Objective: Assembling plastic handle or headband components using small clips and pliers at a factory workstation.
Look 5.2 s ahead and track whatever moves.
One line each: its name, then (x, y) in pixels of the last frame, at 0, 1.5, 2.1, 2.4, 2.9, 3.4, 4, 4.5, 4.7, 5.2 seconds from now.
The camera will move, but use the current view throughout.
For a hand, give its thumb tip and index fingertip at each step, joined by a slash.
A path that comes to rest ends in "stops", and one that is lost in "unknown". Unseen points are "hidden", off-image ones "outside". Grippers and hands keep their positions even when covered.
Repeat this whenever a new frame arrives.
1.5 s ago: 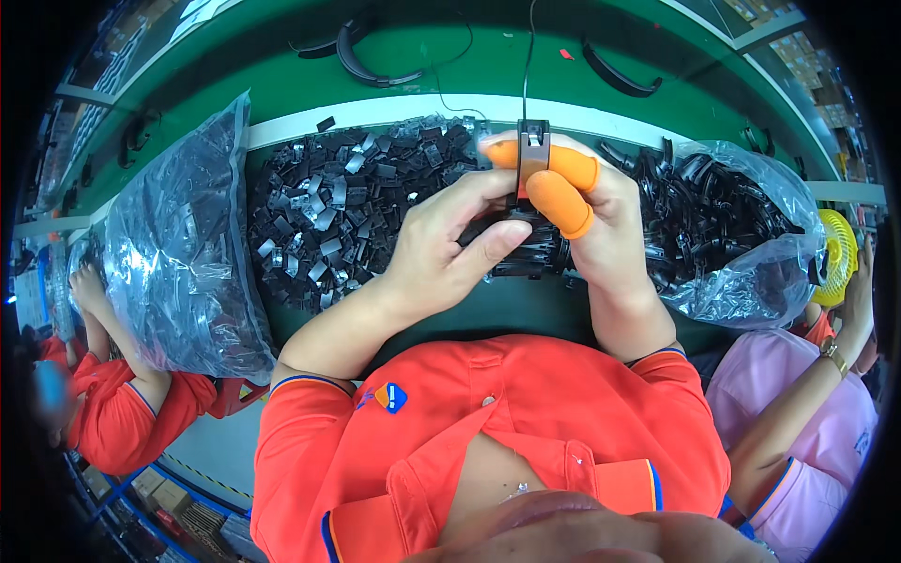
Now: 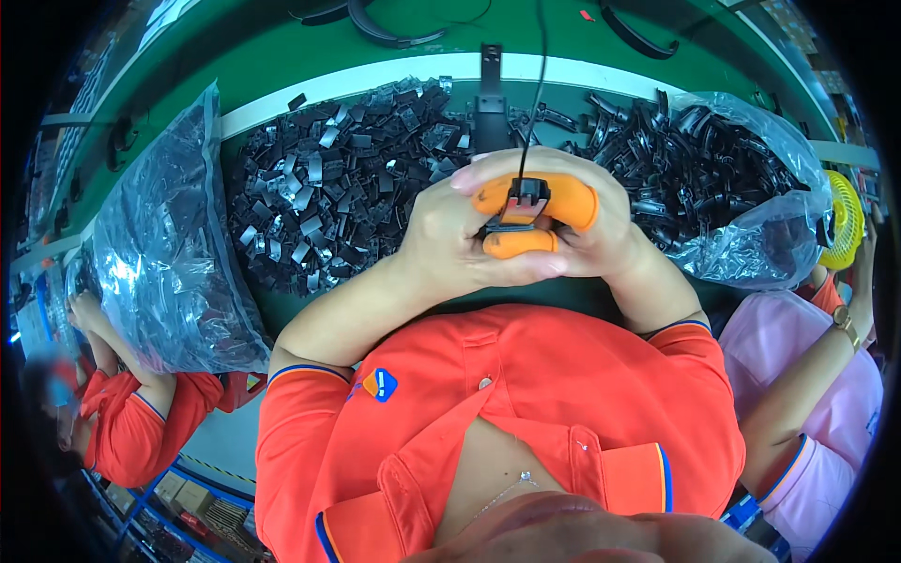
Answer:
black headband with wire: (498, 162) (602, 10) (732, 71) stops
black headband with wire: (324, 17) (369, 2) outside (285, 123) (404, 169) (446, 188) (470, 183) (471, 197) (471, 188) (482, 177)
curved black plastic cover: hidden hidden (568, 84) (651, 201) (479, 142) (504, 108) (500, 117) (508, 124) stops
left hand: (554, 266)/(536, 201) (356, 16)/outside unknown
right hand: (499, 231)/(487, 176) (587, 36)/(588, 15) (577, 102)/(584, 83) (683, 173)/(614, 159) (505, 129)/(479, 120) (545, 110)/(527, 72) (521, 121)/(519, 64) (580, 87)/(517, 65) (576, 111)/(549, 79) (567, 95)/(542, 80)

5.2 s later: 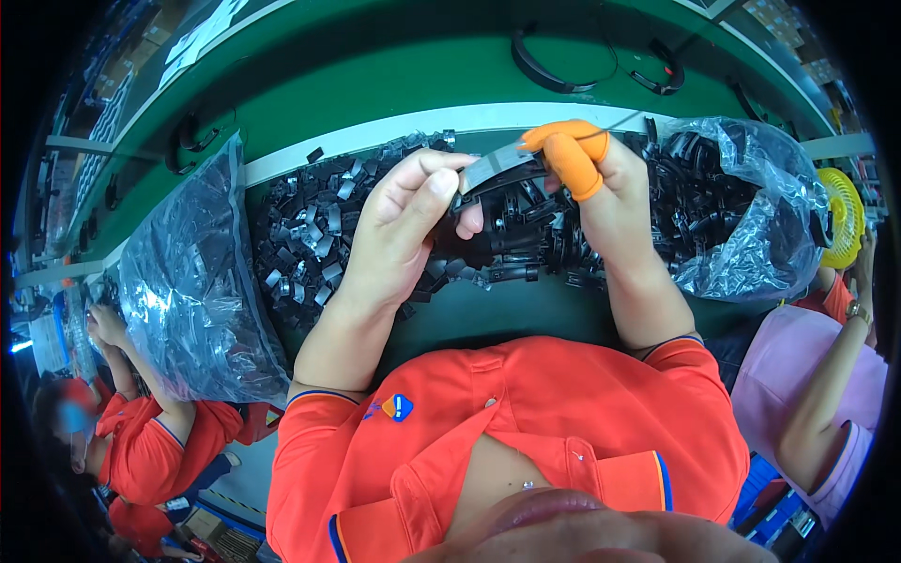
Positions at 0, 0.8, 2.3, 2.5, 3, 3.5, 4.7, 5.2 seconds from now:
black headband with wire: (462, 242) (475, 234) (444, 215) (344, 208) (349, 206) (425, 183) (490, 213) (491, 224)
curved black plastic cover: (504, 179) (509, 203) (437, 135) (476, 143) (467, 155) hidden (465, 133) (478, 138)
curved black plastic cover: hidden hidden hidden hidden hidden (519, 126) (507, 175) (506, 186)
left hand: (449, 176)/(481, 173) (482, 206)/(481, 217) (401, 195)/(451, 149) (209, 183)/(235, 108) (233, 179)/(260, 102) (421, 177)/(423, 124) (507, 232)/(506, 187) (491, 231)/(512, 202)
right hand: (550, 148)/(529, 135) (548, 187)/(500, 175) (607, 114)/(554, 109) (535, 132)/(529, 125) (489, 163)/(481, 146) (528, 133)/(517, 119) (504, 201)/(493, 167) (480, 249)/(469, 182)

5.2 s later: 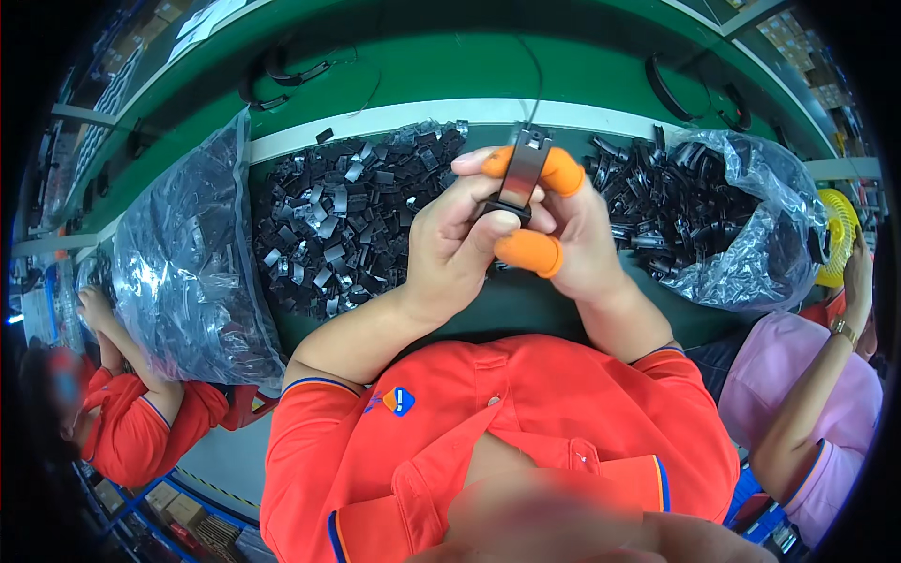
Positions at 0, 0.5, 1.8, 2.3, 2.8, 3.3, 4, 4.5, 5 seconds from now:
black headband with wire: (507, 208) (518, 204) (426, 237) (440, 246) (440, 210) (598, 46) (651, 73) stops
black headband with wire: (279, 76) (279, 76) (279, 76) (279, 76) (279, 76) (279, 76) (383, 37) (398, 119) (505, 234)
curved black plastic cover: (499, 124) (509, 130) (425, 138) hidden hidden hidden hidden hidden hidden
curved black plastic cover: (524, 172) (530, 223) (544, 231) (535, 178) (555, 137) hidden hidden hidden hidden
curved black plastic cover: hidden hidden hidden hidden hidden hidden hidden (630, 112) (532, 172)
left hand: (507, 214)/(527, 189) (553, 272)/(538, 225) (561, 272)/(539, 220) (521, 246)/(524, 210) (509, 222)/(509, 171) (486, 266)/(494, 219) (375, 12)/(354, 14) (333, 37)/(404, 22) (436, 156)/(480, 150)
right hand: (495, 232)/(488, 165) (508, 246)/(500, 208) (500, 256)/(485, 212) (565, 204)/(504, 170) (557, 158)/(517, 132) (585, 82)/(588, 58) (555, 185)/(566, 174) (649, 132)/(637, 101) (566, 159)/(539, 140)

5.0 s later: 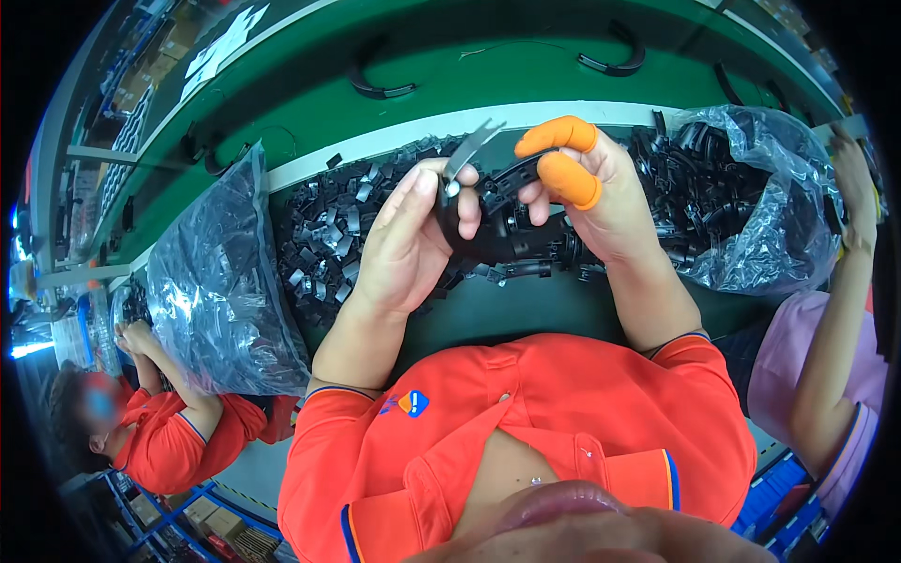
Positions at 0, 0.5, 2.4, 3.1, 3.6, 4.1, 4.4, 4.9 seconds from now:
black headband with wire: (465, 242) (467, 244) (430, 219) (452, 219) (450, 240) (431, 237) (340, 264) (371, 202)
curved black plastic cover: (512, 177) (505, 187) (490, 191) (501, 203) (513, 211) (444, 147) (474, 207) (395, 136)
left hand: (420, 175)/(463, 163) (449, 179)/(482, 156) (435, 188)/(478, 196) (509, 228)/(498, 200) (502, 250)/(503, 210) (398, 218)/(449, 186) (232, 208)/(233, 168) (367, 191)/(376, 141)
right hand: (541, 160)/(518, 145) (528, 175)/(520, 148) (553, 160)/(499, 167) (513, 188)/(504, 172) (527, 175)/(512, 177) (590, 109)/(551, 110) (548, 155)/(542, 139) (576, 114)/(566, 93)

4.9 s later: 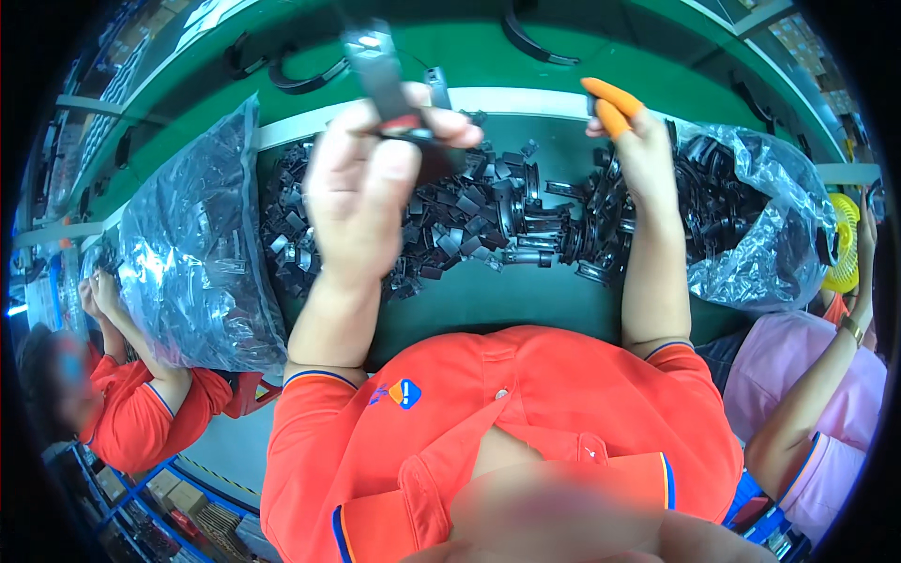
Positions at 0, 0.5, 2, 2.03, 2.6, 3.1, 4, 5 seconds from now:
black headband with wire: (422, 155) (489, 189) (524, 208) (525, 207) (540, 205) (536, 213) (500, 201) (501, 222)
curved black plastic cover: (438, 91) (445, 122) hidden hidden hidden hidden (481, 104) (452, 135)
curved black plastic cover: (595, 107) (536, 172) (552, 173) (553, 173) (555, 173) (555, 182) (547, 234) (544, 190)
left hand: (397, 147)/(412, 95) (520, 196)/(508, 142) (534, 222)/(540, 191) (534, 221)/(541, 191) (528, 206)/(544, 194) (525, 223)/(539, 219) (576, 279)/(561, 227) (559, 276)/(545, 192)
right hand: (599, 109)/(591, 87) (552, 186)/(558, 157) (536, 201)/(523, 167) (534, 201)/(524, 167) (519, 231)/(515, 164) (514, 255)/(505, 180) (520, 264)/(508, 209) (524, 229)/(505, 189)

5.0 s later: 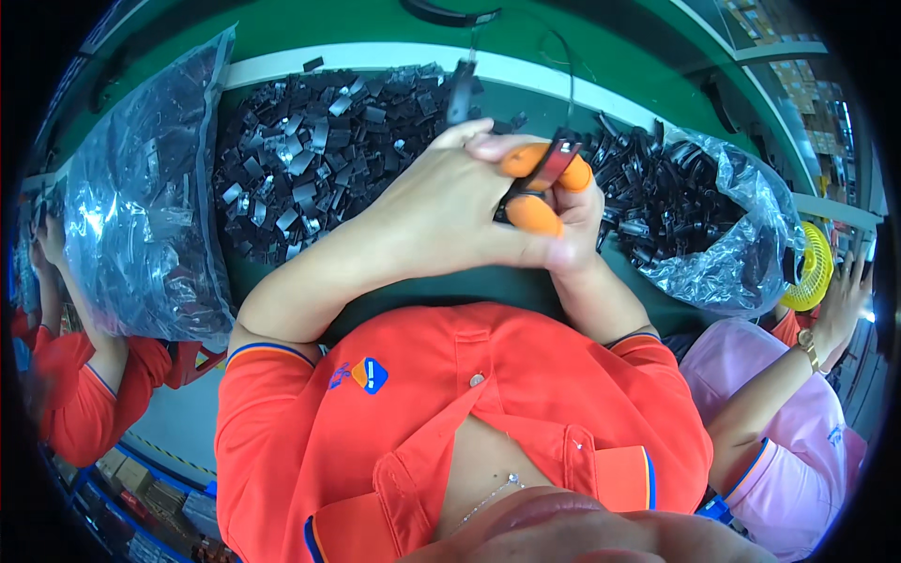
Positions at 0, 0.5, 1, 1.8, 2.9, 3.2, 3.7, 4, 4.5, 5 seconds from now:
black headband with wire: (500, 190) (533, 172) (541, 195) (466, 190) (495, 179) (530, 150) (696, 56) (702, 82) stops
curved black plastic cover: (462, 87) (445, 108) (467, 92) (413, 97) hidden hidden hidden hidden hidden hidden
curved black plastic cover: (552, 163) (582, 132) (624, 159) hidden hidden hidden hidden hidden hidden hidden
left hand: (558, 255)/(546, 166) (544, 195)/(546, 177) (549, 220)/(551, 209) (538, 226)/(547, 211) (404, 48)/(494, 75) (377, 49)/(474, 63) outside outside outside (387, 100)/outside
right hand: (527, 200)/(510, 155) (608, 176)/(549, 128) (627, 221)/(572, 162) (617, 216)/(549, 180) (628, 145)/(562, 101) (518, 210)/(538, 127) (642, 71)/(644, 50) (622, 86)/(636, 64) (574, 154)/(570, 132) (562, 147)/(556, 122)

